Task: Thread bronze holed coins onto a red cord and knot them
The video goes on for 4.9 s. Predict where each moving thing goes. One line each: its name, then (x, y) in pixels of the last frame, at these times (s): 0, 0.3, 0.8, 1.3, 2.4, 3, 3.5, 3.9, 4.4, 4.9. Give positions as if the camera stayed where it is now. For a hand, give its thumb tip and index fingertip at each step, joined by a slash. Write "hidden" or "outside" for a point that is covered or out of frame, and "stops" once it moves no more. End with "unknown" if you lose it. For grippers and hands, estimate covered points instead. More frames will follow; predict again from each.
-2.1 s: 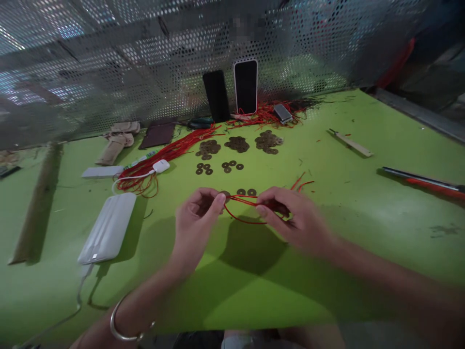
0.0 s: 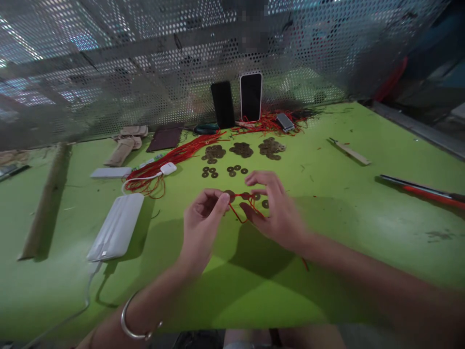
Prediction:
red cord: (246, 206) (244, 205) (242, 210) (246, 214) (270, 235) (270, 230) (271, 229) (271, 227) (269, 220) (269, 220)
bronze holed coin: (229, 196) (225, 195) (234, 200) (235, 203) (242, 208) (241, 211) (244, 213) (244, 214) stops
left hand: (228, 196)/(226, 198) (225, 195)/(224, 198) (233, 201)/(230, 203) (234, 203)/(231, 205) (240, 205)/(242, 215) (239, 203)/(235, 223) (246, 208)/(248, 221) (246, 212)/(234, 223) (249, 213)/(238, 223) (249, 214)/(242, 226)
right hand: (244, 206)/(244, 190) (242, 209)/(240, 193) (242, 209)/(238, 203) (244, 212)/(239, 203) (249, 215)/(243, 213) (253, 218)/(248, 218) (258, 219)/(254, 223) (254, 222)/(253, 221) (257, 221)/(254, 216) (258, 221)/(253, 218)

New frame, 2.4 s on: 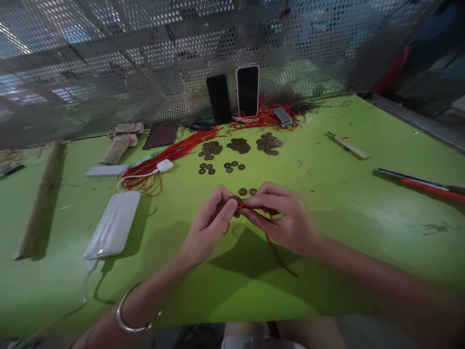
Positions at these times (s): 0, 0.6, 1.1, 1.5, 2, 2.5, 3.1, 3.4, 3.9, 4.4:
red cord: (265, 231) (265, 226) (266, 224) (267, 223) (264, 216) (265, 216) (244, 181) (247, 196) (248, 212) (259, 209)
bronze holed coin: (237, 204) (237, 207) (240, 209) (240, 210) (241, 209) (242, 213) (211, 186) (221, 194) (238, 210) (240, 209)
left hand: (235, 201)/(237, 211) (234, 199)/(231, 219) (241, 204)/(244, 217) (241, 208)/(230, 219) (245, 209)/(234, 219) (244, 210)/(237, 222) (216, 186)/(212, 192) (228, 193)/(220, 202) (244, 215)/(237, 217) (244, 213)/(239, 215)
right hand: (245, 211)/(239, 209) (248, 214)/(244, 214) (253, 215)/(250, 219) (249, 218)/(249, 217) (252, 217)/(249, 212) (254, 217)/(248, 214) (275, 182)/(275, 187) (268, 186)/(264, 178) (246, 216)/(245, 217) (251, 213)/(246, 208)

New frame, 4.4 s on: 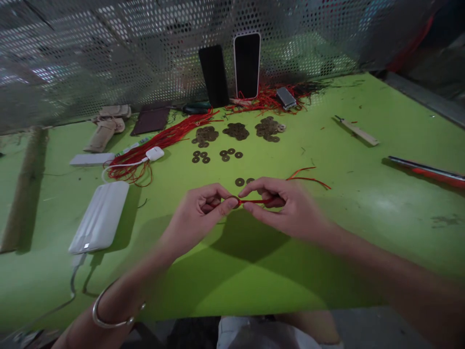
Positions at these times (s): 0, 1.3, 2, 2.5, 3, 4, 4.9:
red cord: (256, 202) (248, 240) (245, 203) (247, 191) (235, 191) (254, 185) (246, 204)
bronze holed coin: (235, 202) (243, 248) (225, 205) (216, 184) (219, 191) (201, 192) hidden
left hand: (238, 206)/(234, 209) (227, 250)/(230, 257) (228, 211)/(227, 209) (219, 184)/(217, 183) (227, 192)/(223, 190) (207, 192)/(205, 192) (240, 212)/(238, 213)
right hand: (246, 206)/(241, 201) (269, 236)/(252, 234) (262, 204)/(264, 206) (265, 190)/(263, 182) (242, 194)/(242, 202) (307, 154)/(306, 165) (246, 185)/(243, 176)

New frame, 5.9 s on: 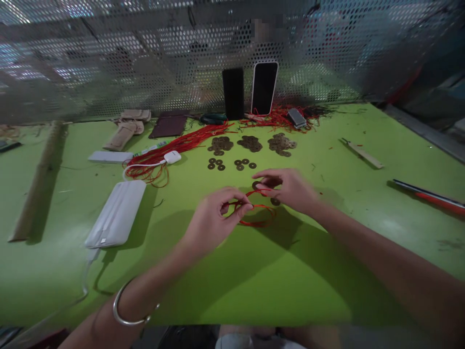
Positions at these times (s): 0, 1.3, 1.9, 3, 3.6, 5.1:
red cord: (256, 206) (253, 195) (252, 192) (255, 196) (256, 197) (257, 201)
left hand: (250, 207)/(250, 207) (244, 207)/(246, 201) (241, 205)/(246, 200) (242, 212)/(250, 205) (244, 214)/(249, 206) (253, 218)/(256, 217)

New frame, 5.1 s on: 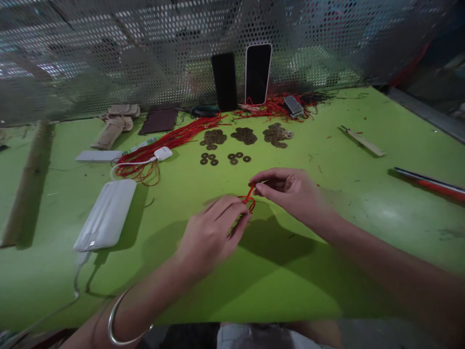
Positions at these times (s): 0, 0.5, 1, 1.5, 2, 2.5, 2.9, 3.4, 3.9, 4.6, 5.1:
red cord: (249, 197) (246, 199) (244, 198) (248, 198) (245, 202) (245, 203) (245, 205) (306, 150) (289, 186) (267, 210) (270, 218)
bronze holed coin: (253, 184) (248, 192) (248, 190) (253, 179) (243, 192) (240, 194) (239, 194) (237, 191) (241, 193) (248, 203) (249, 205)
left hand: (245, 215)/(248, 214) (243, 212)/(247, 209) (241, 205)/(242, 201) (242, 203)/(241, 204) (234, 193)/(235, 198) (235, 192)/(235, 198) (236, 197)/(235, 199) (233, 190)/(230, 193) (235, 194)/(232, 195) (245, 209)/(243, 206) (251, 219)/(255, 215)
right hand: (256, 188)/(250, 183) (250, 196)/(242, 191) (252, 193)/(243, 186) (262, 180)/(256, 173) (257, 197)/(246, 192) (255, 201)/(242, 200) (254, 202)/(241, 202) (387, 107)/(373, 86) (365, 140)/(372, 99) (250, 211)/(245, 207) (250, 225)/(234, 210)

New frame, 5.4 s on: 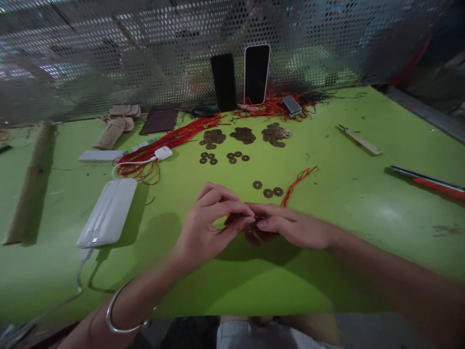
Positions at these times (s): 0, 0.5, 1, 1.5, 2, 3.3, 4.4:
red cord: (288, 193) (257, 201) (260, 197) (258, 207) (266, 198) (262, 206) (254, 209)
bronze holed coin: (248, 204) (249, 205) (236, 190) (249, 201) (249, 203) (249, 202) (246, 199)
left hand: (250, 218)/(253, 215) (242, 207)/(242, 202) (230, 190)/(230, 189) (243, 203)/(242, 201) (244, 206)/(244, 200) (245, 203)/(244, 200) (241, 199)/(242, 194)
right hand: (254, 225)/(247, 234) (250, 201)/(256, 205) (283, 164)/(282, 174) (257, 200)/(257, 200) (252, 207)/(248, 200) (260, 205)/(241, 182) (251, 206)/(252, 207)

